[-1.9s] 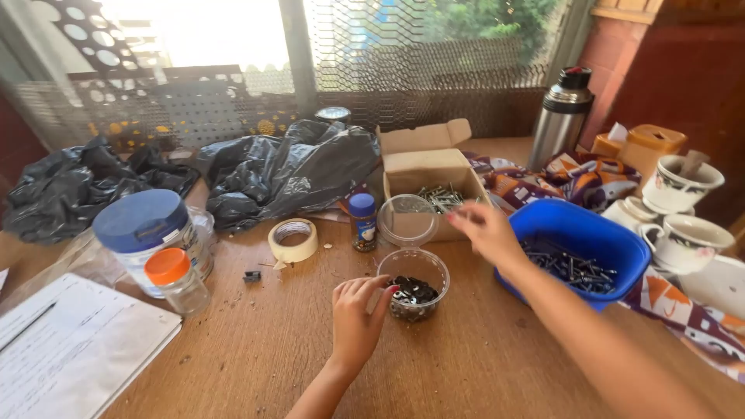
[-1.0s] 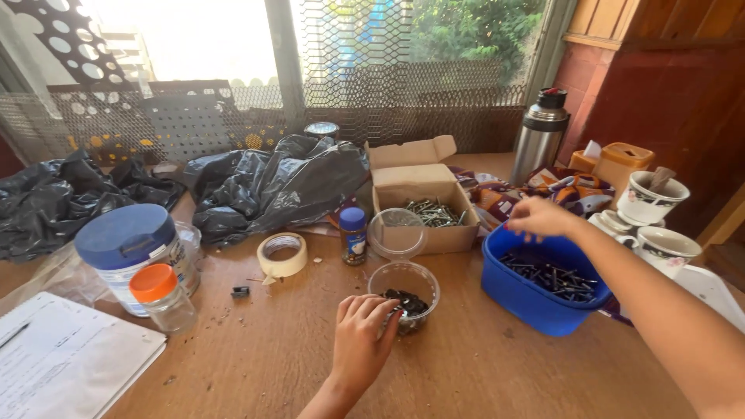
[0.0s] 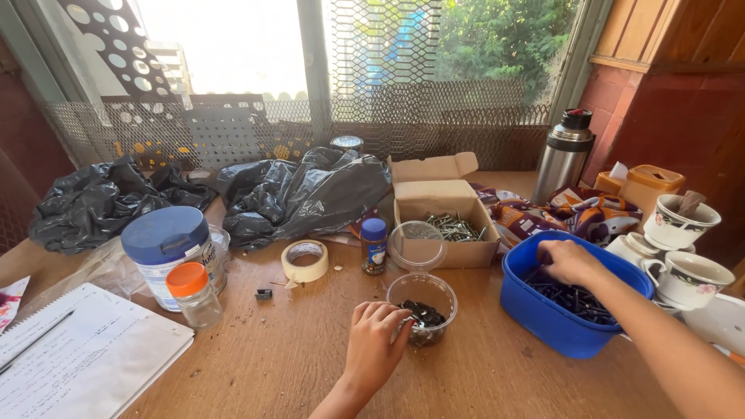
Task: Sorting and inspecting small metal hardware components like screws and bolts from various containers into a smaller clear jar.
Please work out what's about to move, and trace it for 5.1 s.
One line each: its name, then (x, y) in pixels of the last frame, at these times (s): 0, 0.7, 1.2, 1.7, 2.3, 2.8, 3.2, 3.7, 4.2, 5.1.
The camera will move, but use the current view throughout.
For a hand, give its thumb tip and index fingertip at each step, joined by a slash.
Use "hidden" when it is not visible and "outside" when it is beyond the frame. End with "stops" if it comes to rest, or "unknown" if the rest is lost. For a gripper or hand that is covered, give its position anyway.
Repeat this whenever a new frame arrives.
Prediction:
left hand: (412, 321)/(411, 314) (417, 319)/(418, 315) (422, 325)/(423, 320) (418, 320)/(418, 319) (427, 328)/(428, 326) stops
right hand: (544, 268)/(538, 261) (436, 319)/(438, 309) (436, 327)/(436, 316) (436, 331)/(435, 312) (446, 315)/(447, 342) (440, 329)/(437, 329) (443, 319)/(443, 345) (440, 328)/(436, 324) (435, 333)/(436, 317) (436, 336)/(435, 317)

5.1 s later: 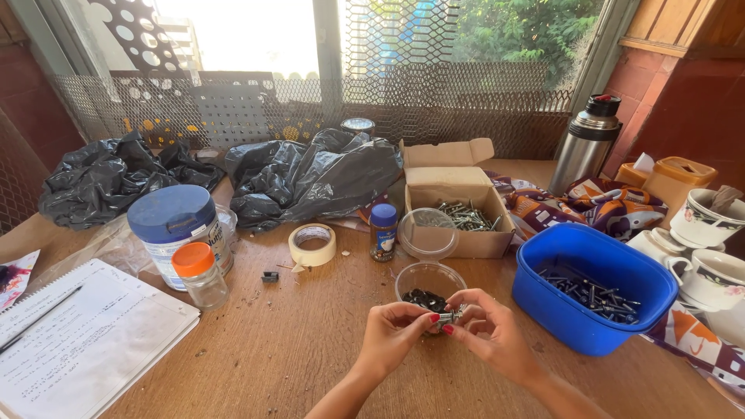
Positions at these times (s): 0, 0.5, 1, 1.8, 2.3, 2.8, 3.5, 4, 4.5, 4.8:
right hand: (447, 328)/(446, 308) (451, 317)/(452, 339) (447, 328)/(446, 307) (456, 314)/(455, 342) (448, 325)/(446, 314) (456, 315)/(463, 352) (451, 321)/(449, 340) (444, 333)/(445, 311) (452, 321)/(450, 341) (463, 305)/(458, 341)

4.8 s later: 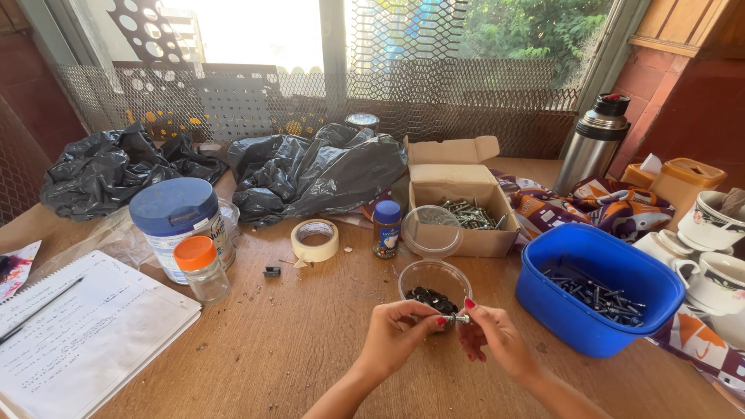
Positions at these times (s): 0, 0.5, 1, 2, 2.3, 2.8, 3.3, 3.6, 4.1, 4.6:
silver metal screw: (456, 319) (441, 322) (440, 319) (439, 317) (442, 323) (442, 316) (442, 322) (442, 317) stops
right hand: (467, 303)/(460, 339) (458, 313)/(448, 334) (450, 323)/(449, 318) (453, 327)/(454, 316) (458, 311)/(456, 342) (458, 324)/(449, 313) (459, 311)/(456, 335) (455, 319)/(450, 318) (464, 307)/(450, 333) (456, 320)/(450, 314)

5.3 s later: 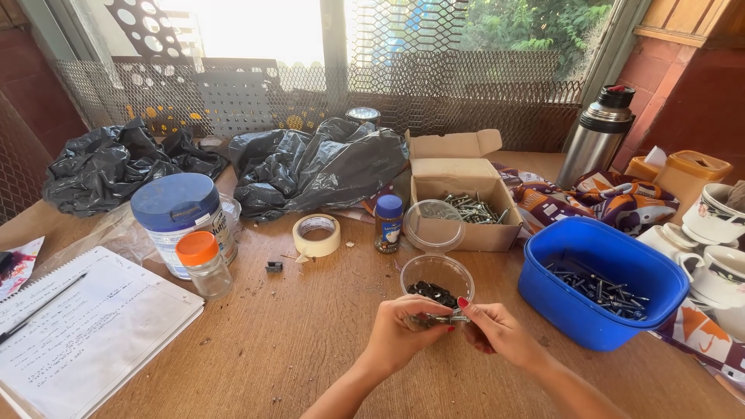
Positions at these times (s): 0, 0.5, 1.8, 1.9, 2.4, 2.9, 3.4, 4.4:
silver metal screw: (451, 319) (451, 311) (456, 316) (456, 316) (457, 308) (453, 310) (465, 286) hidden
left hand: (451, 327)/(452, 314) (448, 320)/(446, 306) (449, 324)/(451, 312) (449, 323)/(451, 312) (448, 318)/(444, 307) (445, 320)/(447, 307) (439, 314)/(435, 298) (424, 303)/(422, 282)
right hand: (462, 302)/(476, 339) (458, 319)/(459, 312) (470, 293)/(457, 337) (463, 299)/(477, 342) (464, 313)/(458, 309) (463, 298)/(462, 336) (474, 295)/(465, 281) (510, 195)/(512, 188)

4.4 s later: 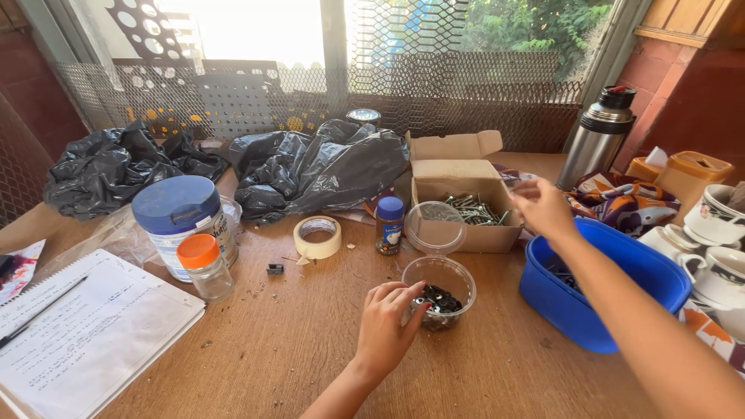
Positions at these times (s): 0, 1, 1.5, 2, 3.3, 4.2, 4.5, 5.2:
silver metal screw: hidden hidden (460, 292) (460, 311) (469, 327) (469, 329) (461, 314) (469, 326)
left hand: (426, 305)/(424, 283) (429, 307)/(428, 293) (444, 315)/(442, 300) (445, 314)/(449, 317) (460, 328)/(459, 329) (461, 330)/(461, 332) (449, 313)/(449, 319) (460, 326)/(460, 329)
right hand: (512, 196)/(514, 189) (586, 277)/(585, 275) (480, 300)/(465, 286) (468, 324)/(463, 305) (475, 312)/(490, 351) (472, 313)/(487, 354) (461, 331)/(463, 310) (475, 313)/(481, 351)

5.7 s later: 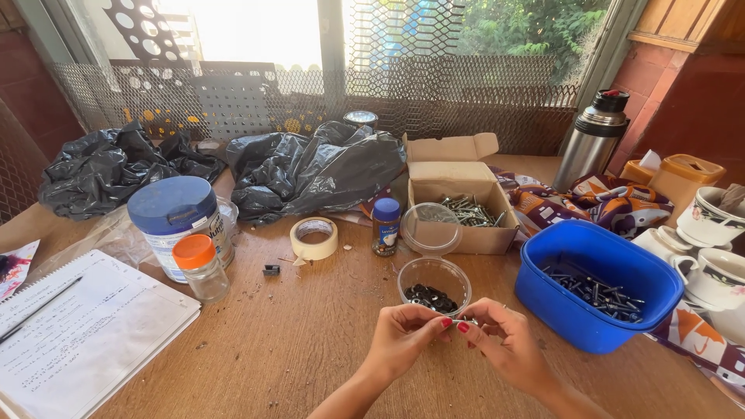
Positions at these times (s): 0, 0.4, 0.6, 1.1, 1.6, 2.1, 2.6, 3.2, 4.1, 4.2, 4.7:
silver metal screw: (462, 322) (460, 323) (459, 317) (464, 332) (462, 320) (465, 325) (447, 325) (445, 320) stops
right hand: (461, 325)/(455, 320) (464, 320)/(459, 344) (457, 329)/(458, 317) (463, 317)/(478, 360) (457, 327)/(455, 320) (476, 308)/(469, 343) (464, 316)/(460, 343) (457, 328)/(454, 328) (462, 331)/(458, 324) (460, 332)/(455, 320) (457, 323)/(450, 331)

